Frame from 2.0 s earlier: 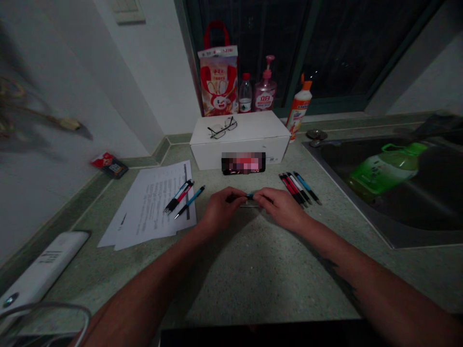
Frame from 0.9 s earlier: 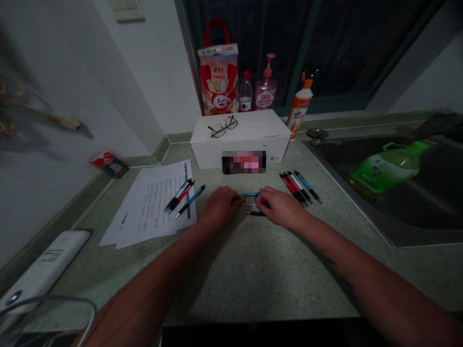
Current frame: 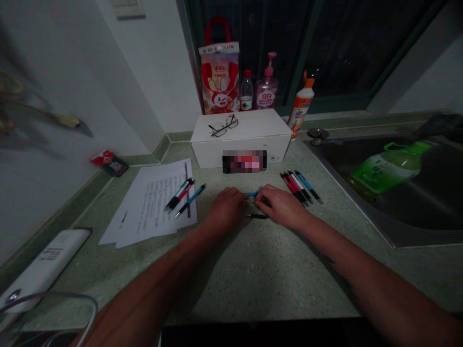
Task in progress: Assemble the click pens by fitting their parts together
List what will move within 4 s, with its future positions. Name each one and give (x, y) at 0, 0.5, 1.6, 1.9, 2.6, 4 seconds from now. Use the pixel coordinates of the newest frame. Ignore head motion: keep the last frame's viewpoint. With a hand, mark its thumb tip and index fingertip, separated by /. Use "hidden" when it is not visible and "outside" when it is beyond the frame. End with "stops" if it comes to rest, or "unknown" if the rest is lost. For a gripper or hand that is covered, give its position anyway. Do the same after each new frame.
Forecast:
blue click pen: (255, 194) (255, 197) (258, 196) (257, 197) (262, 190) (266, 187)
thin pen refill: (251, 204) (251, 207) (251, 207) (251, 207) (254, 206) (256, 180)
left hand: (243, 203)/(247, 203) (241, 201)/(245, 205) (237, 194)/(240, 193) (239, 194)/(242, 194) (244, 208)/(246, 207) (253, 214)/(254, 212)
right hand: (258, 202)/(257, 202) (260, 199)/(255, 197) (260, 197)/(257, 196) (259, 199)/(256, 197) (259, 192)/(257, 190) (267, 189)/(254, 180)

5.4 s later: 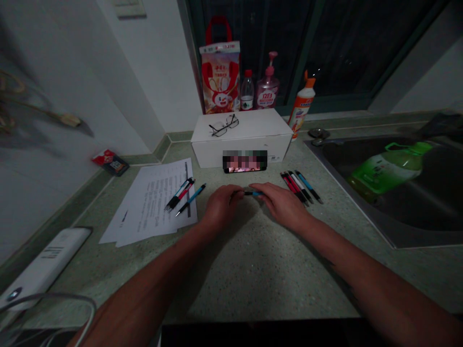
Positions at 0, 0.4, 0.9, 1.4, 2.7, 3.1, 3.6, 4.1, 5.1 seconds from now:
left hand: (239, 194)/(244, 196) (241, 196)/(243, 191) (241, 193)/(242, 194) (241, 194)/(241, 192) (240, 197)/(244, 193) (242, 197)/(248, 196) (246, 199)/(248, 195) (247, 202)/(249, 198) (248, 204)/(250, 198)
right hand: (261, 196)/(248, 187) (260, 196)/(249, 190) (260, 195)/(250, 189) (260, 195)/(250, 188) (260, 197)/(250, 190) (260, 194)/(252, 188) (268, 177)/(270, 169) (268, 178)/(265, 166) (263, 181)/(266, 161)

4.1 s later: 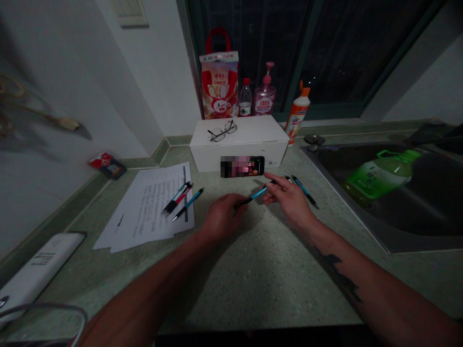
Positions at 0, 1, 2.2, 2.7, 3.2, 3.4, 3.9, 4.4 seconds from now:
blue click pen: (257, 194) (257, 195) (296, 183) (295, 183) hidden hidden hidden hidden
blue click pen: (189, 204) (189, 204) (216, 194) (231, 202) (247, 204) (252, 197) (253, 198) (248, 198)
left hand: (244, 206)/(246, 203) (246, 209)/(248, 202) (211, 197)/(214, 195) (226, 206)/(230, 203) (242, 207)/(247, 204) (237, 203)/(241, 199) (235, 198)/(237, 200) (237, 195)/(236, 203)
right hand: (265, 183)/(262, 172) (260, 186)/(264, 167) (284, 189)/(300, 183) (288, 189)/(299, 183) (251, 208)/(248, 207) (257, 200)/(252, 199) (258, 200)/(253, 199) (254, 199)/(248, 199)

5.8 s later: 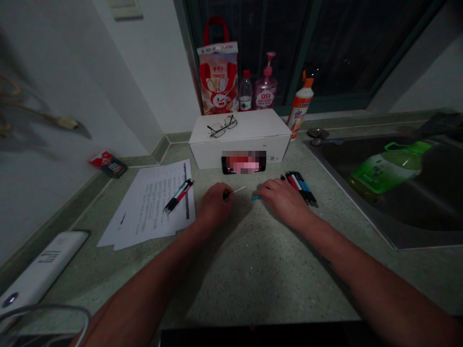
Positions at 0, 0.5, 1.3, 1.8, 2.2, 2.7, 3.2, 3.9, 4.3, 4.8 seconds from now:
black pen grip section: (227, 195) (228, 195) (232, 197) (233, 199) (239, 205) (242, 199) (249, 195) (249, 195) (253, 194) (248, 213)
thin pen refill: (239, 190) (239, 191) (251, 193) (254, 195) (255, 205) (252, 204) (248, 204) stops
left hand: (229, 195)/(231, 197) (230, 196)/(231, 197) (237, 198)/(240, 195) (237, 199)/(241, 199) (242, 206)/(245, 204) (247, 203)/(247, 199) (243, 195)/(243, 195) (242, 195)/(242, 197) (240, 194)/(239, 195) (232, 201)/(236, 203)
right hand: (263, 196)/(255, 195) (263, 195)/(256, 195) (265, 193)/(261, 195) (268, 194)/(265, 196) (269, 204)/(264, 206) (256, 205)/(253, 200) (258, 194)/(256, 197) (253, 196)/(251, 195) (257, 197)/(254, 195) (253, 215)/(247, 211)

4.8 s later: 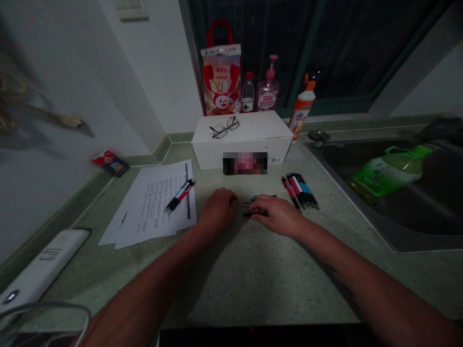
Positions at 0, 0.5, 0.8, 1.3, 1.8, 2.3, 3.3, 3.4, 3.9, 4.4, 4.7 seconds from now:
black pen grip section: (249, 214) (250, 199) (250, 198) (252, 195) (251, 195) (252, 195) (259, 217) stops
left hand: (234, 202)/(237, 203) (245, 200)/(245, 199) (244, 200)/(246, 199) (246, 199)/(246, 198) (244, 198)/(245, 196) (244, 197)/(246, 196) (243, 205)/(245, 205) (241, 205)/(243, 206) (243, 206)/(244, 208) (250, 205)/(253, 206) (247, 205)/(251, 205)
right hand: (254, 215)/(249, 211) (257, 200)/(250, 199) (256, 198)/(250, 198) (256, 199)/(253, 195) (256, 198)/(255, 196) (256, 198)/(254, 196) (264, 201)/(264, 206) (266, 201)/(265, 206) (260, 204)/(261, 208) (263, 200)/(260, 199) (262, 202)/(259, 202)

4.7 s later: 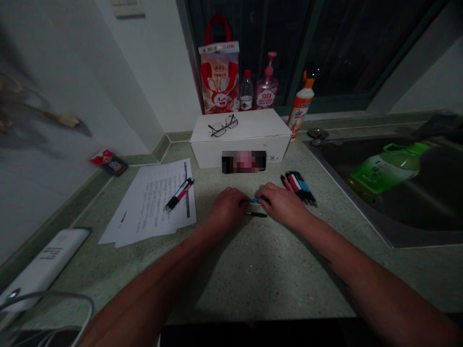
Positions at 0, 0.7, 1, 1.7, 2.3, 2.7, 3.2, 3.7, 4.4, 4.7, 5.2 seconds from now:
blue click pen: (258, 200) (256, 202) (258, 199) (266, 190) (267, 191) (262, 195) (266, 183) (264, 184) (260, 190) (254, 193) (253, 197)
black pen grip section: (258, 215) (258, 215) (258, 215) (258, 215) (258, 215) (258, 215) (259, 215) (234, 183) (237, 187) (243, 192) hidden
thin pen refill: hidden hidden (253, 205) (245, 190) (245, 190) (247, 195) (262, 169) (253, 180) (250, 188) hidden hidden
left hand: (246, 203)/(250, 204) (244, 203)/(250, 202) (242, 205)/(244, 203) (228, 190)/(231, 194) (227, 190)/(231, 195) (234, 194)/(237, 196) (257, 220)/(259, 213) (229, 185)/(234, 183) (231, 188)/(238, 187) (238, 193)/(244, 193) (241, 198)/(244, 194)
right hand: (260, 200)/(257, 200) (259, 202)/(256, 202) (261, 200)/(258, 199) (269, 191)/(265, 190) (269, 190)/(266, 190) (264, 194)/(260, 194) (266, 187)/(259, 174) (270, 188)/(257, 181) (271, 192)/(255, 188) (264, 195)/(251, 191) (258, 197)/(250, 197)

